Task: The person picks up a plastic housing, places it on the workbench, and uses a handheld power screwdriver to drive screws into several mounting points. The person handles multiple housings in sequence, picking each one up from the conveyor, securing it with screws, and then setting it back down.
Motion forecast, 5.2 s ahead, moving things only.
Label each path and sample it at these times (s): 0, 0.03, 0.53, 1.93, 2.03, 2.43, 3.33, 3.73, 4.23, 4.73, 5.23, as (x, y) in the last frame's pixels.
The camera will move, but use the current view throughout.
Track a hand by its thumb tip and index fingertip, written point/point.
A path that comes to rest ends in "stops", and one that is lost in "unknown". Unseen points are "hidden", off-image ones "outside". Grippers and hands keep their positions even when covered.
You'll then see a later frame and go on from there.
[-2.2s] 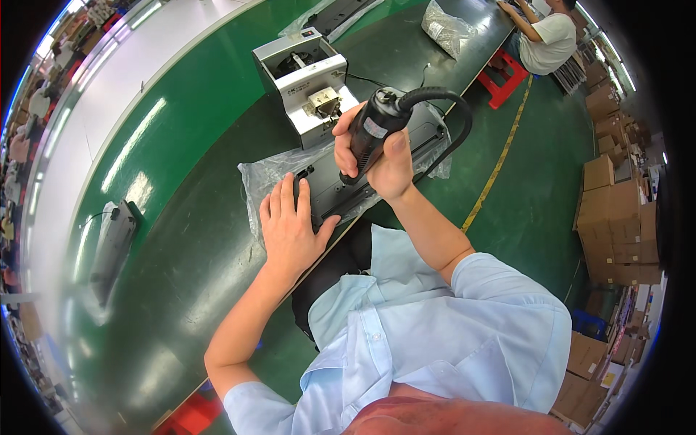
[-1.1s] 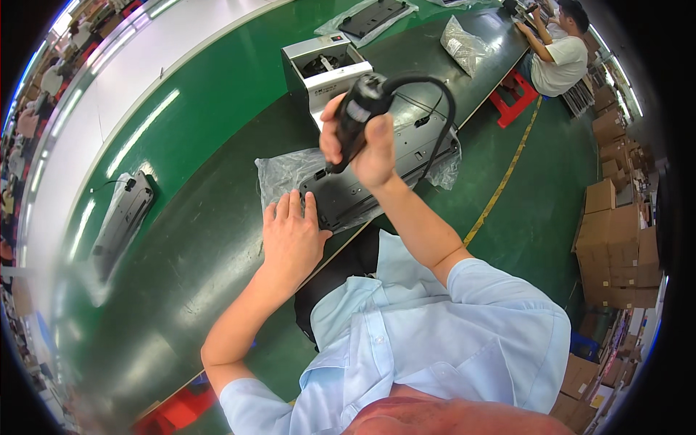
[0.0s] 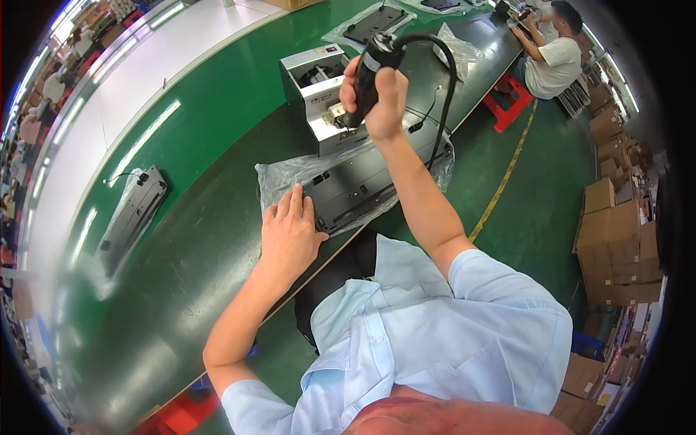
black power screwdriver: (369, 80) (373, 83) (339, 192) (456, 181) (460, 182) (440, 163) (400, 169) (395, 169) (453, 177) (403, 116) (373, 122)
black plastic housing on clear bag: (368, 183) (367, 182) (360, 184) (397, 192) (394, 192) (334, 190) (252, 66) stops
black plastic housing on clear bag: (132, 219) (132, 219) (132, 219) (132, 219) (132, 219) (132, 219) (132, 219) (142, 193) (257, 218) (361, 208) (347, 209)
left hand: (319, 234)/(306, 197) (319, 234)/(306, 197) (312, 235)/(306, 202) (340, 253)/(328, 198) (326, 266)/(309, 216) (262, 277)/(226, 251) (221, 155)/(208, 130) (157, 211)/(137, 187) (235, 281)/(213, 226) (350, 239)/(337, 194) (349, 237)/(334, 193)
right hand: (392, 69)/(349, 73) (397, 75)/(352, 77) (362, 196)/(313, 196) (457, 160)/(441, 157) (465, 167)/(441, 157) (463, 167)/(401, 137) (415, 146)/(378, 148) (404, 145)/(369, 150) (472, 166)/(436, 148) (424, 143)/(356, 96) (393, 121)/(348, 109)

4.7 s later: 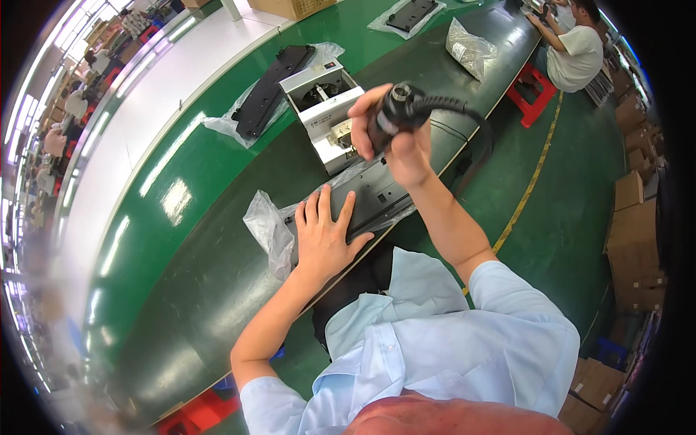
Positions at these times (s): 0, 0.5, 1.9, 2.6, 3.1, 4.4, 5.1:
black power screwdriver: (389, 120) (372, 126) (405, 138) (376, 100) (358, 98) (367, 92) (448, 129)
right hand: (404, 143)/(351, 105) (385, 125)/(352, 116) (415, 137)/(379, 128) (374, 104)/(348, 98) (359, 90)/(342, 92) (366, 85)/(342, 88) (458, 121)/(427, 118)

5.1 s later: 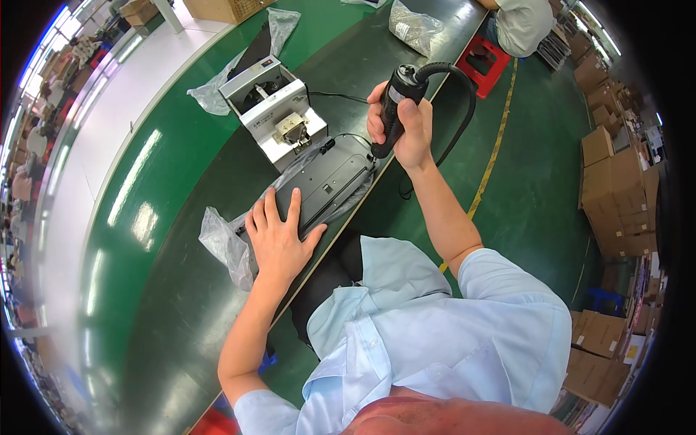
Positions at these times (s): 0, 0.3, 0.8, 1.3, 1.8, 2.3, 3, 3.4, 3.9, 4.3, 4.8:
black power screwdriver: (396, 110) (390, 115) (377, 102) (307, 88) (295, 122) (294, 128) (318, 137) (315, 163) (306, 167) (305, 93) (259, 160)
black plastic housing on clear bag: (314, 192) (312, 193) (331, 186) (335, 174) (331, 177) (334, 176) (332, 186) (335, 188) (334, 186) (332, 183) (337, 178)
left hand: (318, 228)/(296, 192) (319, 228)/(296, 192) (348, 213)/(327, 174) (307, 234)/(278, 207) (310, 235)/(278, 210) (309, 236)/(278, 209) (316, 238)/(279, 205) (316, 239)/(279, 206) (316, 239)/(279, 207) (314, 236)/(277, 209) (315, 237)/(284, 216)
right hand: (405, 100)/(372, 102) (403, 107)/(372, 112) (410, 101)/(340, 88) (316, 76)/(284, 83) (302, 106)/(278, 118) (299, 113)/(279, 128) (342, 130)/(295, 129) (335, 161)/(295, 165) (322, 167)/(290, 175) (324, 82)/(287, 81) (272, 153)/(243, 158)

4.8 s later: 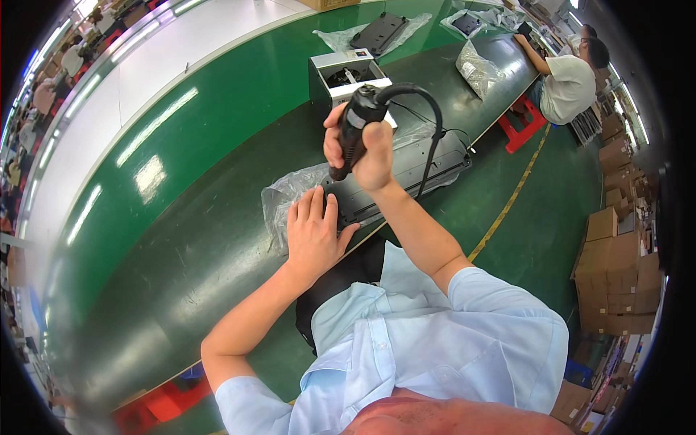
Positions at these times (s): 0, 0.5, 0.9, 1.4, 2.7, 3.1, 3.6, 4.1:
black power screwdriver: (355, 130) (353, 130) (406, 91) (384, 179) (444, 167) (425, 173) stops
black plastic housing on clear bag: (391, 178) (390, 180) (397, 182) (390, 180) (318, 222) (250, 251) (180, 185) (189, 143)
left hand: (353, 226)/(331, 198) (354, 226)/(333, 198) (353, 228)/(335, 197) (352, 230)/(339, 192) (366, 229)/(360, 173) (320, 230)/(323, 178) (225, 168)/(221, 137) (254, 157)/(259, 151)
right hand: (378, 126)/(332, 125) (380, 124)/(335, 122) (437, 83)/(392, 75) (417, 185)/(357, 172) (433, 152)/(429, 149) (418, 160)/(409, 162) (421, 156)/(410, 161) (420, 153)/(409, 158)

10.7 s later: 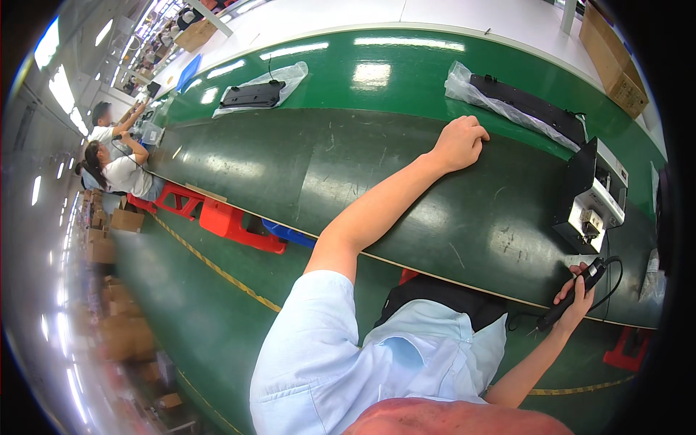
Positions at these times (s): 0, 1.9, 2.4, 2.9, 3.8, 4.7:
black plastic housing on clear bag: (251, 96) (251, 96) (251, 96) (251, 96) (297, 90) (491, 94)
left hand: (477, 139)/(484, 141) (477, 139)/(484, 141) (477, 139)/(484, 141) (476, 138)/(483, 140) (327, 92)/(323, 93) (429, 105)/(421, 68)

